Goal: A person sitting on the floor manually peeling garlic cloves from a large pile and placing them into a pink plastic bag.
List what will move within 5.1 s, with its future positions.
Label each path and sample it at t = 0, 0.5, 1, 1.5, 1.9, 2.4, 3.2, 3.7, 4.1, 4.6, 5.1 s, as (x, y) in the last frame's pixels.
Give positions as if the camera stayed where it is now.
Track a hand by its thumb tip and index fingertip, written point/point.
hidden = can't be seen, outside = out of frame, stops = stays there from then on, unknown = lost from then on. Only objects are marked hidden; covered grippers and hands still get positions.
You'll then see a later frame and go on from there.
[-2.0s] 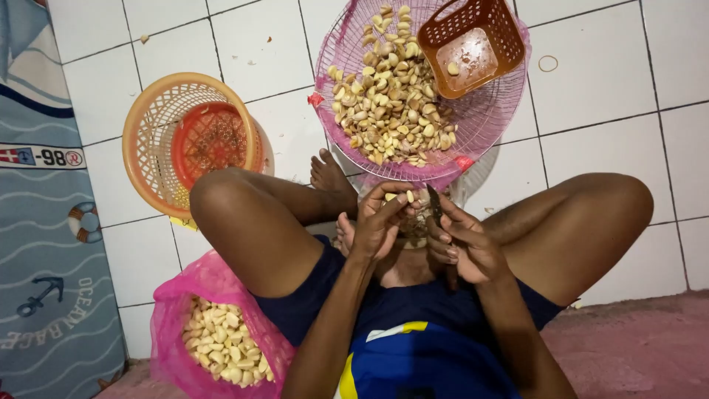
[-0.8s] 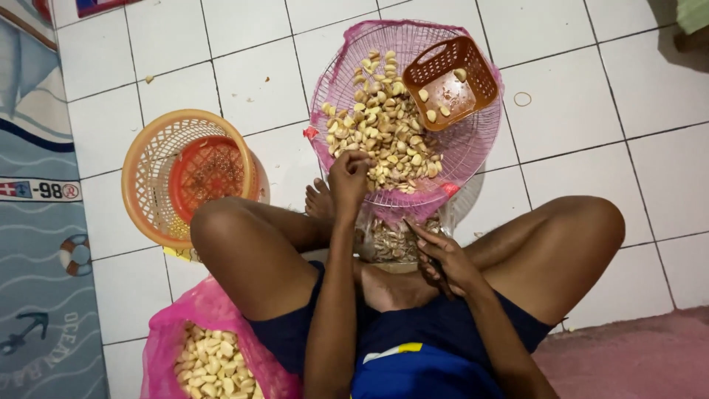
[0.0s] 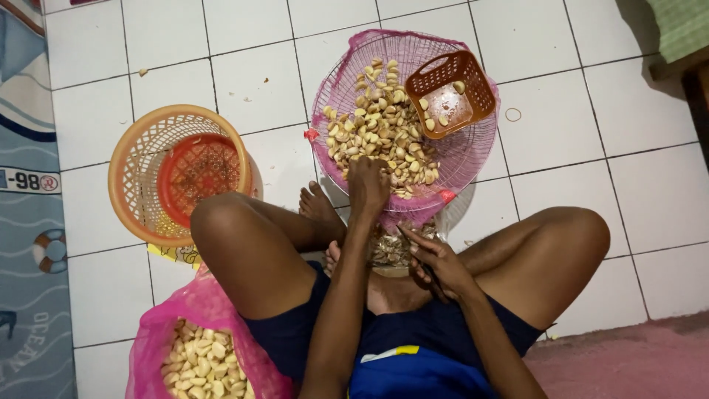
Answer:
small knife: (419, 255) (423, 252) (428, 234) (407, 225) (408, 225) (409, 218) (432, 218) (413, 225) stops
garlic clove: hidden (391, 176) (398, 189) (397, 202) (395, 204) (397, 204) (394, 203) (400, 212) stops
left hand: (385, 179)/(386, 169) (392, 179)/(391, 174) (396, 187)/(393, 179) (389, 208)/(387, 200) (389, 210)/(386, 202) (389, 210)/(391, 201) (388, 208)/(388, 193) (394, 214)/(394, 201) (395, 218)/(392, 203) (399, 218)/(395, 205) (399, 219)/(395, 208)
right hand: (412, 251)/(407, 228) (413, 248)/(410, 225) (420, 237)/(421, 212) (409, 232)/(405, 201) (406, 232)/(402, 204) (412, 229)/(408, 202) (432, 222)/(430, 195) (412, 235)/(409, 205) stops

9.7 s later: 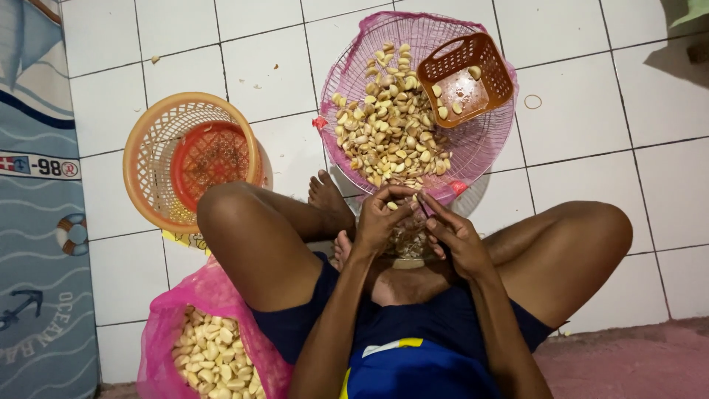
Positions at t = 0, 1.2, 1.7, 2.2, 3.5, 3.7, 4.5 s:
small knife: (428, 216) (426, 213) (431, 212) (440, 225) (434, 244) (436, 249) (426, 247)
left hand: (419, 206)/(414, 190) (411, 201)/(410, 188) (411, 203)/(407, 183) (399, 198)/(407, 181) (448, 163)/(460, 156) (449, 168)/(451, 159) (396, 232)/(394, 222)
right hand: (429, 224)/(425, 194) (427, 220)/(424, 197) (432, 217)/(430, 194) (441, 231)/(440, 208) (431, 236)/(427, 220) (430, 242)/(429, 224) (422, 245)/(419, 225)

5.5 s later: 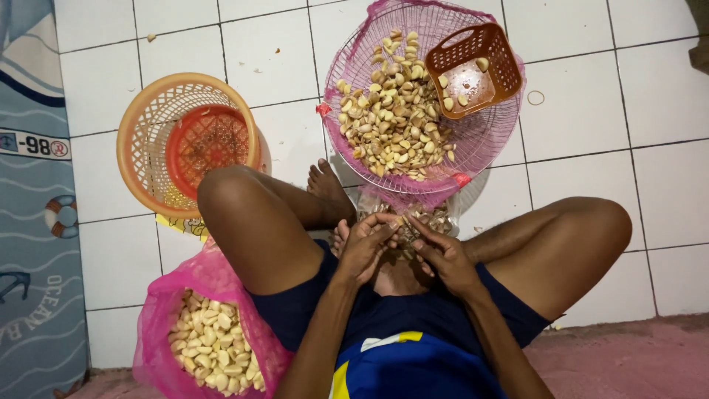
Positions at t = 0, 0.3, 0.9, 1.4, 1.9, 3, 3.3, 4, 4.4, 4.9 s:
garlic clove: hidden hidden (384, 231) (380, 224) hidden (390, 236) (373, 210) hidden hidden hidden
garlic clove: (397, 222) (401, 221) (403, 225) (399, 216) (402, 221) (397, 219) (377, 207) hidden hidden hidden
left hand: (396, 225)/(399, 218) (396, 227)/(399, 218) (408, 235)/(408, 218) (400, 228)/(398, 209) (397, 229)/(401, 211) (392, 217)/(401, 203) (375, 182)/(382, 184) (385, 143)/(375, 134) (389, 127)/(388, 132) (393, 131)/(398, 131)

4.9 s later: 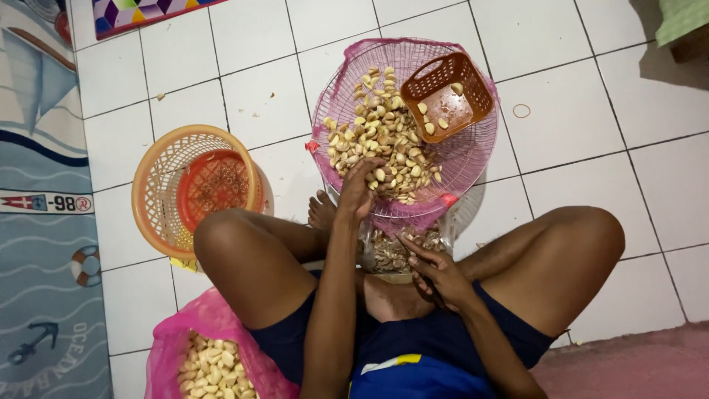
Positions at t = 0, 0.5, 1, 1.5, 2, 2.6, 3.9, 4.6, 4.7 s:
small knife: (415, 259) (420, 262) (419, 260) (422, 254) (422, 246) (402, 250) (405, 248) (415, 235) (418, 233)
garlic clove: hidden hidden hidden (411, 173) (392, 219) (389, 234) (386, 236) stops
left hand: (375, 160)/(380, 159) (420, 177)/(413, 172) (418, 188)/(419, 174) (415, 176)/(415, 166) (382, 214)/(386, 208) (387, 232)/(382, 232) (380, 239)/(385, 226) (384, 249)/(386, 224) (379, 247)/(383, 220)
right hand: (411, 262)/(405, 238) (415, 260)/(411, 237) (417, 260)/(412, 237) (416, 255)/(412, 231) (423, 254)/(418, 226) (402, 257)/(394, 227) (408, 255)/(399, 232) (414, 240)/(410, 216) (418, 240)/(415, 214)

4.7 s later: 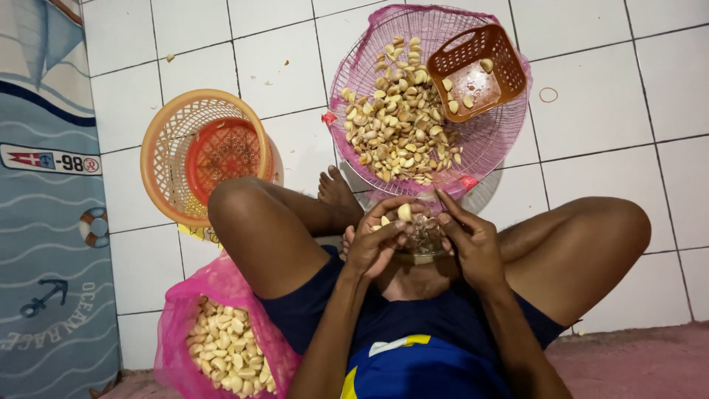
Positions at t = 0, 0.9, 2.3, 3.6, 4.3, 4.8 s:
small knife: (444, 212) (426, 224) (448, 231) (438, 230) (438, 222) (442, 222)
garlic clove: (377, 227) (378, 226) (459, 102) hidden hidden hidden
garlic clove: (385, 221) (386, 219) (465, 96) hidden hidden hidden
garlic clove: (404, 212) (407, 210) (464, 87) hidden hidden hidden
garlic clove: hidden hidden hidden (434, 134) (422, 209) (422, 209)
left hand: (402, 223)/(407, 196) (404, 220)/(409, 200) (453, 57)/(475, 67) (438, 148)/(431, 137) (425, 217)/(420, 202) (424, 218)/(426, 201)
right hand: (444, 218)/(442, 192) (426, 232)/(418, 205) (445, 228)/(441, 207) (436, 229)/(432, 213) (434, 228)/(433, 203) (440, 225)/(438, 203)

